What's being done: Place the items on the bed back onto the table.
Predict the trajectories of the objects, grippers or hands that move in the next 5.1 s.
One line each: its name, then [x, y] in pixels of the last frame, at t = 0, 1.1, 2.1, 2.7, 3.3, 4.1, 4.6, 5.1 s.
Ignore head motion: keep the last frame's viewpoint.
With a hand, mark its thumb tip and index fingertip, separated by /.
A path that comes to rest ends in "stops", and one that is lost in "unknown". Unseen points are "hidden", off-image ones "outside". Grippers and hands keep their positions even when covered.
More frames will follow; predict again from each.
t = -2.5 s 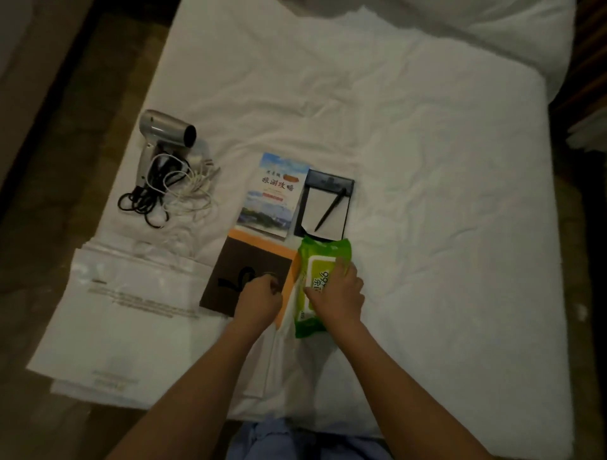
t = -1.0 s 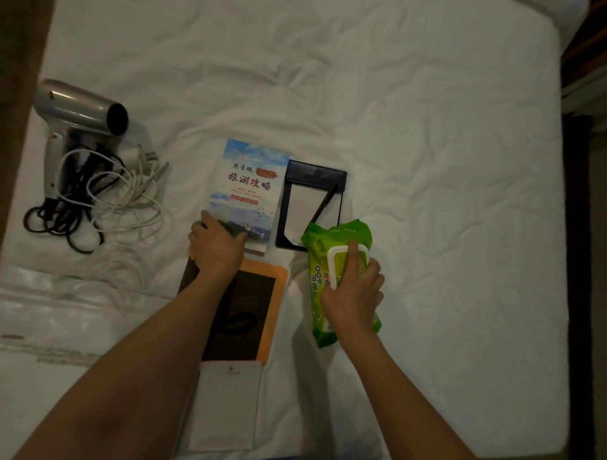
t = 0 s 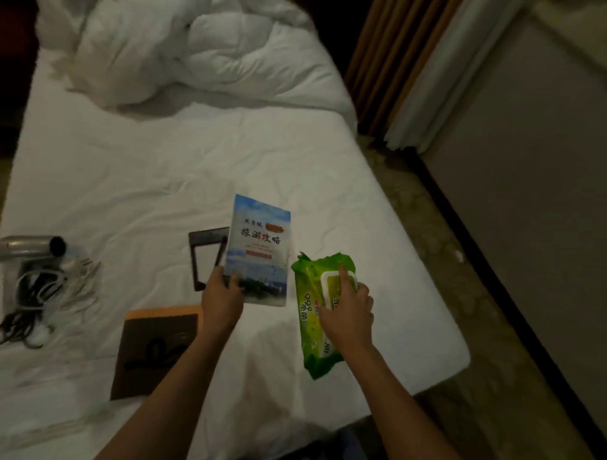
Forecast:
green wet wipes pack: [326, 311] outside outside hidden hidden hidden hidden hidden
blue travel brochure: [258, 250] outside outside outside outside stops
left hand: [233, 274]/[235, 274] outside outside outside unknown
right hand: [316, 294]/[345, 262] outside unknown

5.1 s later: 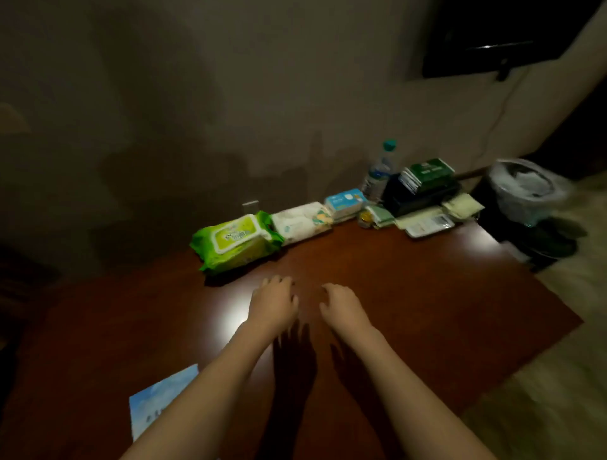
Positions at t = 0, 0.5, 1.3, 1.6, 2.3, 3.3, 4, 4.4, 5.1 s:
left hand: [294, 291]/[294, 279] [602, 430]/[596, 412] outside outside outside outside unknown
right hand: [326, 301]/[324, 288] outside unknown

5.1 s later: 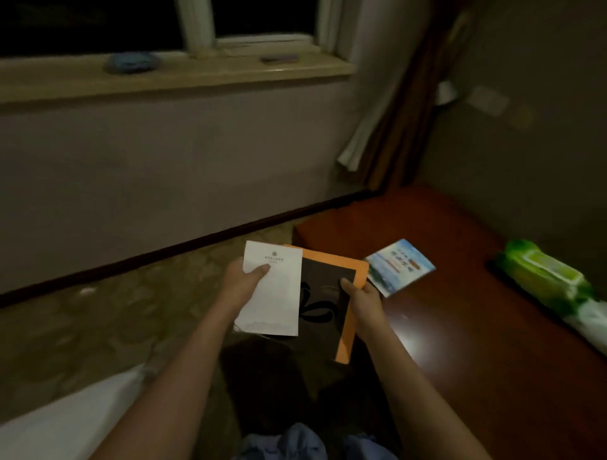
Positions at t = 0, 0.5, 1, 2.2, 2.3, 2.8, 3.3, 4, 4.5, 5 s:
brown and orange notebook: [324, 302] [420, 338] [455, 325] [433, 332] [433, 332] [428, 328] [433, 315] [443, 316] hidden hidden
white notepaper: [270, 288] [369, 291] [413, 315] [411, 348] [411, 348] [411, 348] [416, 333] [437, 311] hidden hidden
left hand: [267, 263]/[264, 259] [381, 267]/[382, 264] [431, 288]/[432, 288] [409, 291]/[412, 263] [405, 293]/[407, 265] [391, 298]/[394, 271] [399, 342]/[424, 312] [473, 378]/[505, 367] outside unknown
right hand: [340, 282]/[336, 281] [453, 339]/[446, 333] [480, 327]/[478, 324] [463, 357]/[465, 363] [463, 357]/[465, 364] [458, 350]/[463, 357] [442, 345]/[439, 345] [479, 393]/[483, 397] outside unknown

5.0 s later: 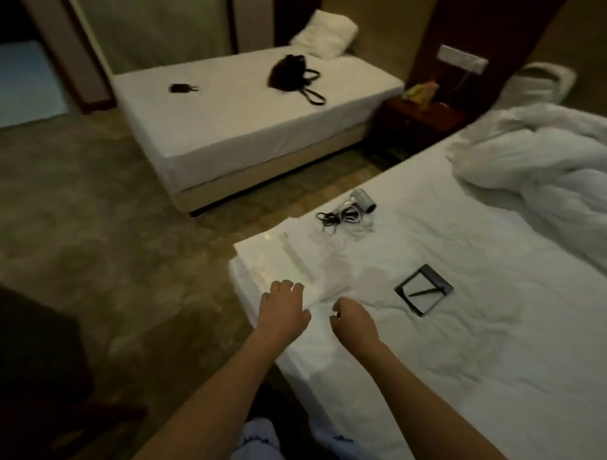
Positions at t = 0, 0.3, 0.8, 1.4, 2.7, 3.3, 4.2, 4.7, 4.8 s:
black notepad holder with paper: [424, 290] [424, 290] [424, 290] [425, 289] [319, 273] [324, 248] outside outside hidden
black pen: [426, 292] [426, 292] [426, 292] [426, 292] [329, 278] [337, 251] [35, 434] outside outside
stack of white paper bags: [289, 264] [289, 264] [289, 264] [289, 264] [276, 267] [278, 255] outside hidden hidden
left hand: [312, 303]/[302, 281] [347, 268]/[345, 253] [396, 278]/[395, 267] [381, 282]/[378, 274] [272, 269]/[262, 276] [265, 246]/[264, 246] outside unknown
right hand: [334, 313]/[335, 307] [369, 286]/[374, 285] [424, 291]/[430, 298] [419, 281]/[440, 302] [318, 269]/[323, 268] [323, 243]/[328, 242] outside unknown

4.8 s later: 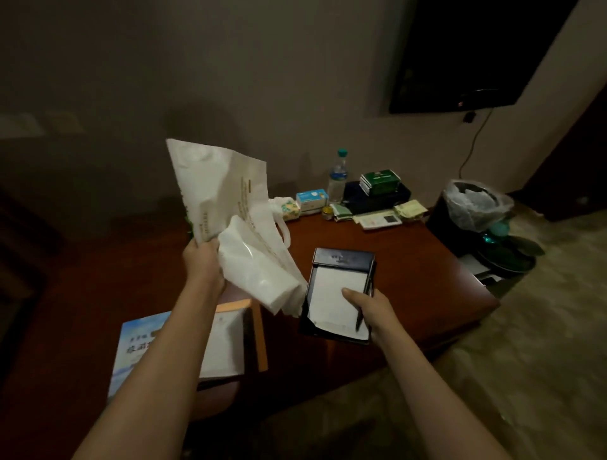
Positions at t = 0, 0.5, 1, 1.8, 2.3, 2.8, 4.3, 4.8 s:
black notepad holder with paper: [339, 294] [307, 283] [310, 316] [311, 321] [315, 310] stops
black pen: [364, 304] [326, 281] [329, 311] [329, 302] [329, 296] [335, 308] hidden hidden
stack of white paper bags: [237, 226] [191, 238] [208, 303] [208, 304] [208, 305] [212, 307] [88, 248] [125, 271]
left hand: [223, 238]/[220, 227] [186, 261]/[182, 262] [200, 328]/[201, 330] [204, 346]/[208, 340] [194, 335]/[194, 338] [121, 325]/[132, 336] outside/[4, 259] [73, 310]/[45, 292]
right hand: [340, 292]/[345, 287] [306, 281]/[309, 275] [311, 311]/[313, 307] [334, 308]/[336, 308] [325, 293]/[328, 297] [258, 311]/[268, 324] [146, 236]/[131, 227] [176, 271]/[179, 270]

